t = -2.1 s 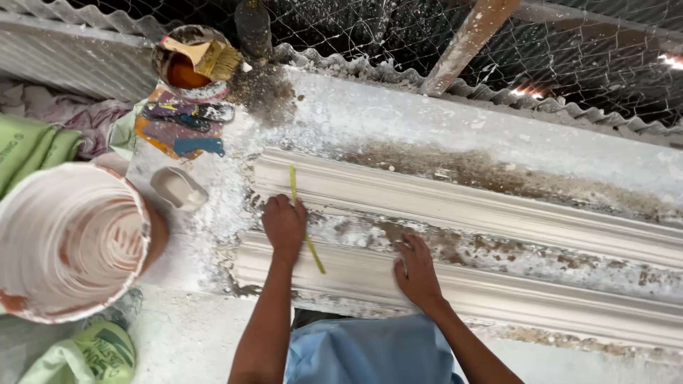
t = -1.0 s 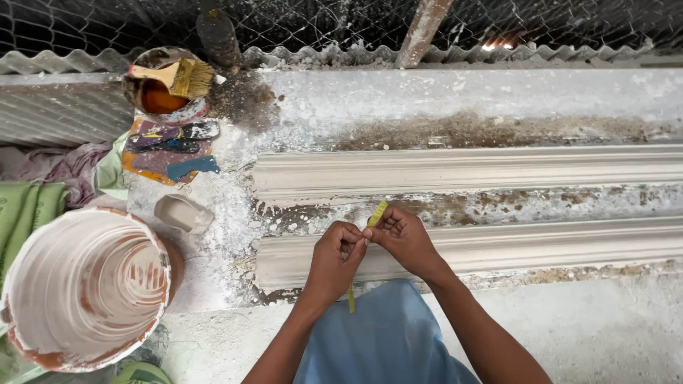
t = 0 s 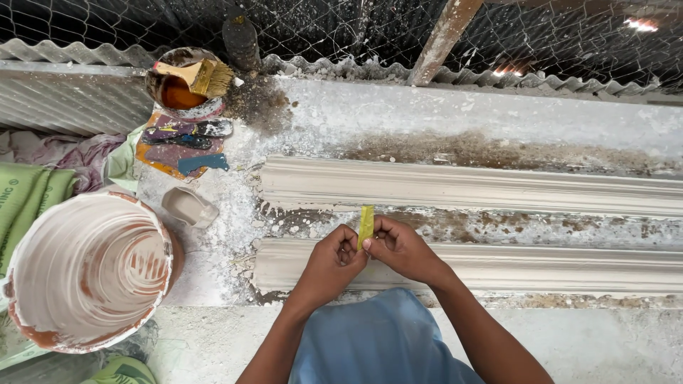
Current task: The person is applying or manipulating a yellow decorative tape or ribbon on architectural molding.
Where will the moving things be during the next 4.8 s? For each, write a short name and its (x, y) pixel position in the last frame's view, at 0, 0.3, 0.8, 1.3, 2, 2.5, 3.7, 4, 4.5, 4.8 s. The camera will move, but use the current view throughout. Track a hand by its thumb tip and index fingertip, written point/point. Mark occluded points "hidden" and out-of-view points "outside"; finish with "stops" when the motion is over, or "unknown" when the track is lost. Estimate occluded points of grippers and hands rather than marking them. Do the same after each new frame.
yellow plastic ribbon: (366, 228) (364, 230) (376, 228) (376, 252) (374, 240) (544, 228) (392, 233) (387, 232) (571, 223) (444, 239)
yellow plastic ribbon strip: hidden hidden hidden hidden hidden hidden hidden hidden (346, 205) (334, 223)
thin yellow ribbon strand: hidden hidden hidden hidden hidden (333, 239) (316, 218) stops
left hand: (367, 253)/(358, 253) (368, 252)/(361, 254) (372, 250)/(368, 245) (361, 233)/(364, 232) (365, 232)/(362, 229) (297, 206)/(295, 207) (382, 239)/(379, 211) (380, 235)/(382, 233) (302, 204)/(301, 205) (309, 201)/(284, 188)
right hand: (366, 243)/(359, 239) (366, 243)/(364, 232) (372, 232)/(373, 225) (370, 238)/(376, 234) (371, 235)/(368, 231) (590, 209)/(586, 223) (391, 242)/(385, 225) (385, 241)/(380, 230) (644, 213)/(634, 211) (471, 219)/(466, 218)

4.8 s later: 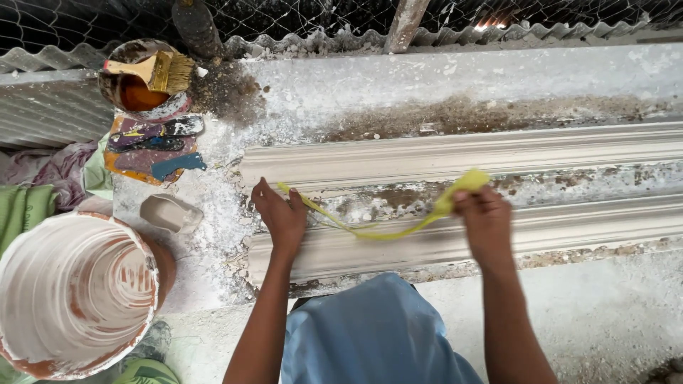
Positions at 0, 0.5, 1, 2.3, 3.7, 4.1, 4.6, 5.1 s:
yellow plastic ribbon: (432, 217) (375, 228) (374, 219) (412, 246) (490, 196) (495, 205) (534, 180) (515, 180)
left hand: (291, 191)/(263, 180) (371, 224)/(372, 218) (371, 225)/(368, 213) (386, 232)/(402, 235) (494, 213)/(509, 191) (476, 201)/(486, 189) (497, 198)/(495, 195) (520, 218)/(528, 207)
right hand: (458, 193)/(453, 193) (380, 224)/(378, 221) (375, 224)/(374, 218) (433, 192)/(425, 199) (491, 208)/(480, 215) (496, 203)/(478, 191) (498, 189)/(476, 186) (495, 199)/(478, 198)

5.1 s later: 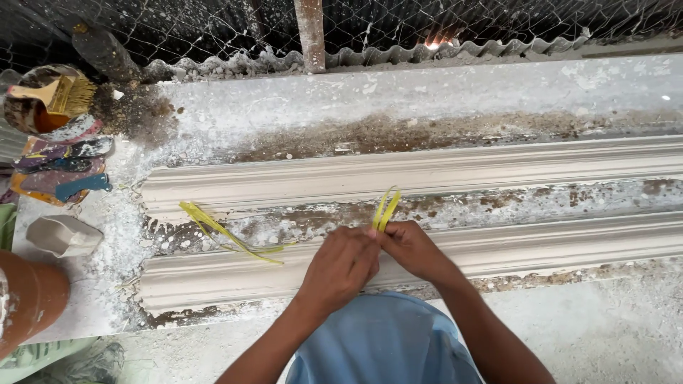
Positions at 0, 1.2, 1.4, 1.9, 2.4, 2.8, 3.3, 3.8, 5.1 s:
yellow plastic ribbon: (385, 211) (361, 247) (360, 247) (377, 235) (371, 240) (358, 227) (346, 249) (372, 234) (361, 233)
left hand: (372, 253)/(374, 242) (364, 243)/(366, 244) (355, 227)/(362, 234) (368, 234)/(371, 232) (361, 241)/(367, 238) (356, 232)/(357, 232) (365, 232)/(363, 234) (373, 238)/(369, 223) (336, 242)/(345, 241)
right hand: (379, 229)/(367, 228) (366, 244)/(371, 243) (369, 235)/(370, 234) (377, 238)/(387, 234) (375, 229)/(371, 226) (362, 240)/(357, 222) (374, 234)/(373, 228) (401, 222)/(398, 218) (407, 230)/(389, 228)

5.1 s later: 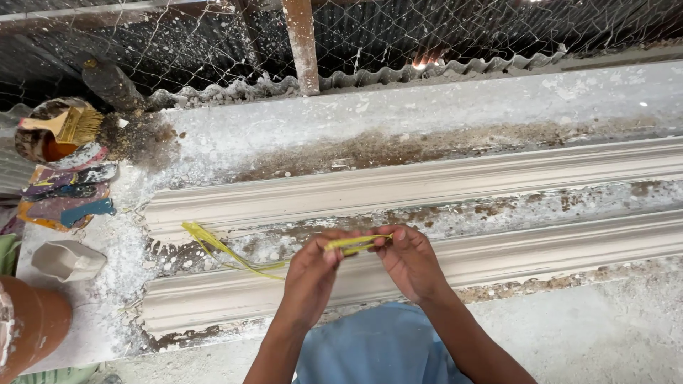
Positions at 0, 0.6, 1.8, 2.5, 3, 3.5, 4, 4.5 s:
yellow plastic ribbon: (355, 243) (358, 242) (366, 249) (335, 255) (314, 263) (355, 232) (341, 236) (341, 236)
yellow plastic ribbon strip: (226, 251) (226, 251) (226, 251) (226, 251) (226, 251) (223, 255) (221, 252) (309, 246)
left hand: (331, 252)/(339, 251) (331, 242)/(347, 241) (368, 262)/(362, 266) (338, 272)/(344, 275) (320, 262)/(311, 253) (262, 276)/(275, 264) (275, 282)/(280, 276) (319, 290)/(319, 285)
right hand: (400, 238)/(383, 237) (391, 244)/(391, 250) (391, 241)/(390, 243) (374, 246)/(373, 247) (350, 254)/(350, 256) (368, 229)/(381, 217) (354, 257)/(349, 247) (351, 214)/(325, 228)

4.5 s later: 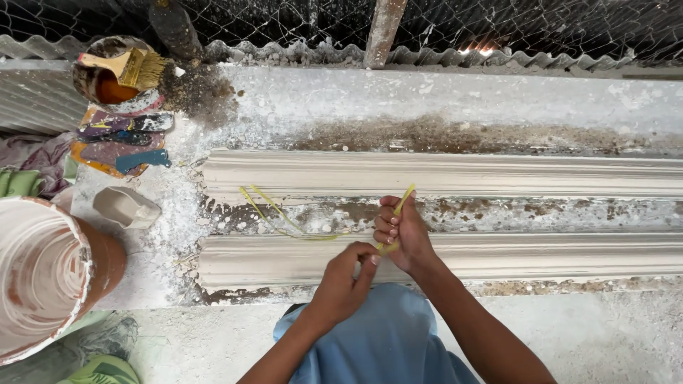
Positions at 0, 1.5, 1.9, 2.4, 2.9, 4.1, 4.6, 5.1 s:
yellow plastic ribbon strip: (396, 219) (387, 255) (386, 252) (412, 209) (386, 208) (389, 271) (390, 258) (393, 250)
left hand: (379, 262)/(378, 258) (358, 228)/(354, 206) (348, 246)/(357, 236) (375, 230)/(372, 228) (383, 251)/(381, 241) (393, 284)/(395, 284) (382, 240)/(383, 242) (383, 245)/(380, 243)
right hand: (409, 192)/(381, 202) (375, 221)/(362, 219) (386, 246)/(371, 235) (377, 228)/(364, 224) (389, 225)/(379, 220) (389, 277)/(379, 276) (394, 245)/(394, 240) (396, 249)/(403, 246)

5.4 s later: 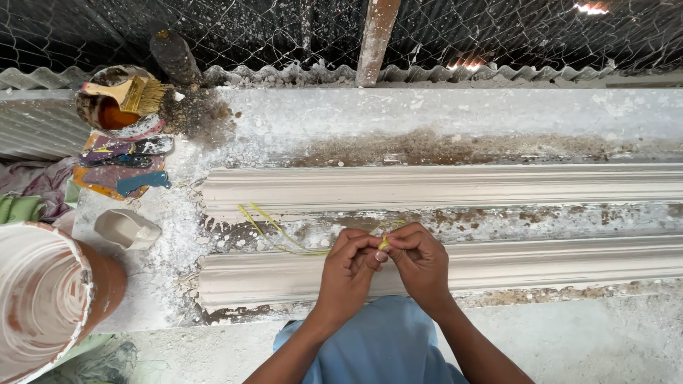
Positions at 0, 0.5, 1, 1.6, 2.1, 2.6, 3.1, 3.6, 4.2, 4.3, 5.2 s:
yellow plastic ribbon strip: (383, 244) (371, 254) (369, 243) (372, 255) (395, 238) (384, 253) (361, 251) (380, 250) (404, 250) (402, 250) (417, 229)
left hand: (383, 254)/(383, 242) (369, 256)/(373, 255) (368, 251)/(371, 249) (378, 256)/(375, 251) (377, 253)/(379, 245) (376, 264)/(378, 271) (357, 260)/(366, 261) (384, 279)/(395, 274) (401, 273)/(406, 278) (404, 273)/(399, 270) (421, 253)/(420, 256)
right hand: (391, 244)/(396, 244) (378, 251)/(379, 242) (376, 252)/(375, 248) (384, 245)/(384, 244) (408, 232)/(406, 226) (393, 258)/(385, 267) (382, 242)/(367, 239) (406, 237)/(402, 243) (417, 230)/(416, 237) (420, 230)/(420, 237) (438, 223)/(442, 227)

